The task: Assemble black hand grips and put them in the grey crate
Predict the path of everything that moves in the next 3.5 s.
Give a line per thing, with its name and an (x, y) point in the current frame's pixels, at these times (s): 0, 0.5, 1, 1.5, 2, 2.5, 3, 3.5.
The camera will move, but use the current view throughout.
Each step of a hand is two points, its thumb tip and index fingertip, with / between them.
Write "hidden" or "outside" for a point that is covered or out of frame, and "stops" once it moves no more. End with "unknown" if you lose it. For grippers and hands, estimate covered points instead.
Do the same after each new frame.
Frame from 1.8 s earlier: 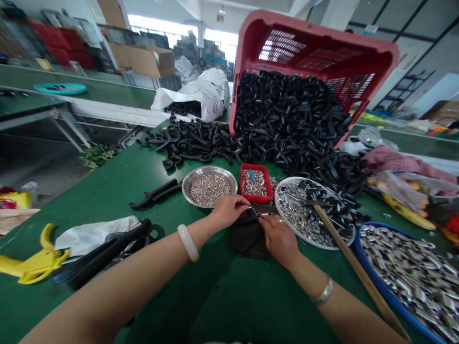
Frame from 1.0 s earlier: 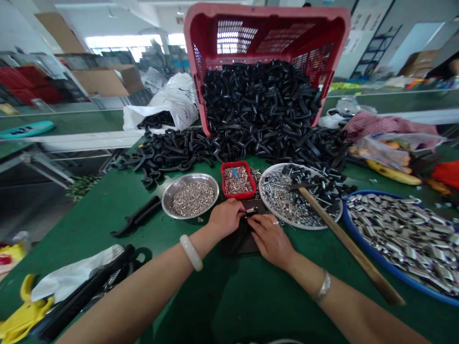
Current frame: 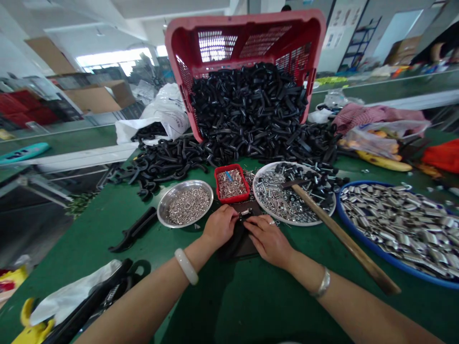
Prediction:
wooden-handled hammer: (341, 234) (341, 234) (341, 234) (341, 234) (341, 234) (331, 230) (296, 234) (308, 209)
black hand grip assembly: (236, 235) (236, 236) (236, 235) (237, 235) (238, 235) (246, 225) (245, 222) (243, 219)
left hand: (236, 216)/(237, 217) (236, 219)/(238, 219) (234, 216)/(238, 215) (235, 216)/(238, 216) (235, 220)/(240, 217) (245, 241)/(243, 222) (237, 237)/(242, 217) (236, 238)/(243, 217)
right hand: (253, 235)/(244, 224) (253, 235)/(244, 224) (254, 235)/(244, 224) (254, 235)/(245, 224) (253, 233)/(244, 222) (328, 238)/(323, 223) (327, 263)/(309, 234) (335, 259)/(318, 226)

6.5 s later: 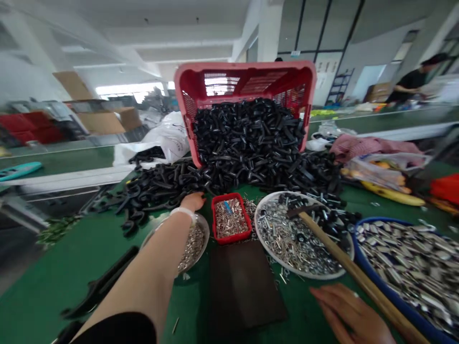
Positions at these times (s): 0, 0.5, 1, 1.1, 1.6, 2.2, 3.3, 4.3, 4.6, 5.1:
black plastic grip handle: hidden (186, 188) (264, 236) (277, 236) (291, 233) (305, 269) (272, 284) (257, 283) (260, 278) (270, 286)
silver metal spring: hidden hidden hidden hidden hidden (395, 274) (308, 274) (277, 264) (284, 271) (295, 297)
left hand: (205, 198)/(204, 196) (184, 194)/(188, 189) (274, 247)/(269, 247) (283, 244)/(279, 243) (290, 233)/(286, 229) (304, 278)/(306, 273) (297, 282)/(284, 280) (275, 272)/(269, 267) (279, 276)/(269, 274) (294, 282)/(284, 281)
right hand: (323, 305)/(310, 290) (394, 244)/(381, 232) (385, 248)/(375, 245) (386, 249)/(380, 246) (414, 234)/(405, 238) (404, 273)/(382, 261) (305, 274)/(304, 273) (273, 248)/(276, 252) (278, 250)/(280, 259) (302, 290)/(302, 302)

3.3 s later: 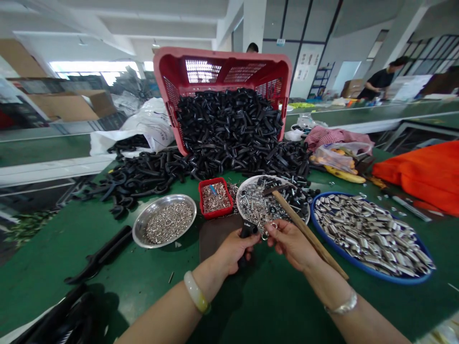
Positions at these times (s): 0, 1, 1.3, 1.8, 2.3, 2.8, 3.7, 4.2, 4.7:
black plastic grip handle: (246, 239) (235, 238) (237, 235) (244, 239) (245, 240) (252, 232) (280, 226) (266, 208) (245, 224)
silver metal spring: (271, 227) (250, 223) (254, 227) (260, 242) (267, 237) (279, 254) (315, 222) (296, 227) (263, 226)
left hand: (263, 234)/(256, 237) (248, 228)/(244, 228) (250, 231)/(244, 233) (260, 233)/(255, 236) (260, 233)/(255, 234) (269, 236)/(260, 235) (275, 229)/(277, 227) (273, 218)/(269, 215) (260, 226)/(256, 223)
right hand: (268, 227)/(269, 229) (246, 211)/(249, 216) (250, 213)/(253, 221) (264, 236)/(266, 246) (267, 226)/(266, 235) (270, 232)/(269, 246) (319, 222)/(316, 214) (302, 228)/(301, 223) (266, 219)/(265, 221)

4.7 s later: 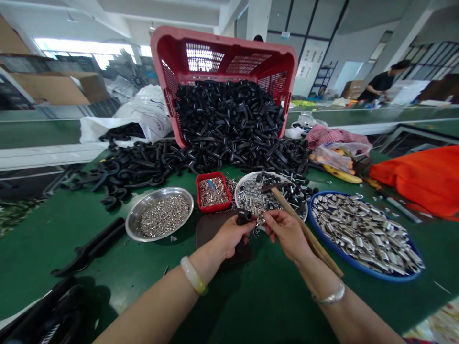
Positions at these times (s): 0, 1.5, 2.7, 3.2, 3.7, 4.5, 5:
black plastic grip handle: (244, 220) (235, 249) (232, 239) (233, 239) (233, 238) (233, 245) (232, 243)
silver metal spring: (262, 223) (246, 230) (237, 219) (237, 218) (237, 217) hidden hidden
left hand: (259, 222)/(254, 219) (246, 242)/(252, 241) (234, 216)/(241, 226) (234, 215)/(241, 226) (233, 214)/(241, 226) (240, 215)/(242, 223) (237, 216)/(241, 221)
right hand: (266, 216)/(264, 217) (247, 222)/(249, 223) (280, 205)/(278, 205) (277, 204)/(279, 204) (239, 220)/(235, 212) (240, 223)/(242, 218) (296, 194)/(291, 189)

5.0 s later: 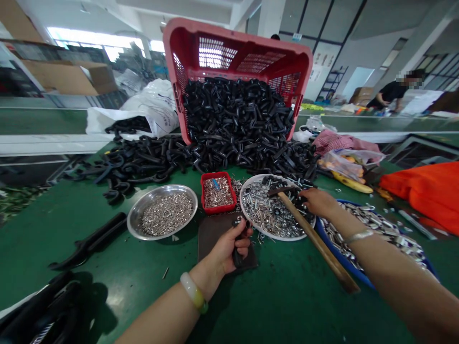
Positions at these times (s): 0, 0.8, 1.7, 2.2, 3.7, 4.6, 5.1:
wooden-handled hammer: (313, 237) (313, 237) (313, 237) (313, 237) (313, 237) (311, 231) (305, 232)
black plastic grip handle: (237, 248) (224, 233) (231, 225) (224, 234) (227, 224) (226, 233) (226, 233)
silver metal spring: hidden (224, 206) (228, 205) (225, 209) (228, 207) (242, 230) (242, 230)
left hand: (243, 220)/(248, 226) (214, 207)/(234, 222) (241, 215)/(240, 218) (231, 210)/(232, 217) (244, 232)/(231, 224) (217, 200)/(212, 200) (215, 190)/(216, 190)
right hand: (304, 201)/(299, 195) (236, 234)/(225, 226) (251, 207)/(250, 237) (235, 214)/(239, 215) (242, 214)/(240, 241) (308, 229)/(312, 230) (302, 233)/(305, 226)

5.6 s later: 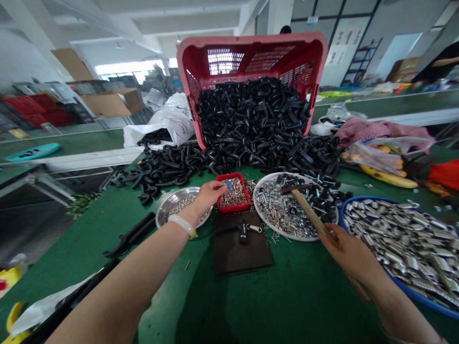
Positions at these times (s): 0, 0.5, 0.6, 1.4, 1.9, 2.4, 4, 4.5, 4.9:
wooden-handled hammer: (323, 231) (325, 233) (324, 234) (327, 236) (293, 248) (293, 254) (334, 235) stops
black plastic grip handle: (235, 229) (235, 229) (235, 229) (235, 229) (238, 232) (237, 236) (225, 240) (231, 239) (247, 229)
black plastic grip handle: hidden hidden hidden hidden hidden hidden (161, 200) (150, 195) (234, 232)
silver metal spring: (255, 228) (255, 228) (255, 228) (255, 228) (254, 225) (254, 227) (252, 218) (253, 216) (255, 209)
left hand: (230, 187)/(228, 187) (238, 218)/(243, 218) (240, 219)/(246, 221) (246, 223)/(246, 222) (244, 245)/(238, 223) (244, 245)/(237, 224) (161, 200)/(165, 192) (164, 177)/(161, 175) (244, 193)/(249, 205)
right hand: (321, 232)/(323, 225) (320, 234)/(324, 225) (320, 234)/(324, 225) (319, 235)/(321, 223) (321, 282)/(303, 250) (311, 284)/(295, 252) (243, 219)/(245, 226) (244, 215)/(246, 221) (248, 210)/(248, 210)

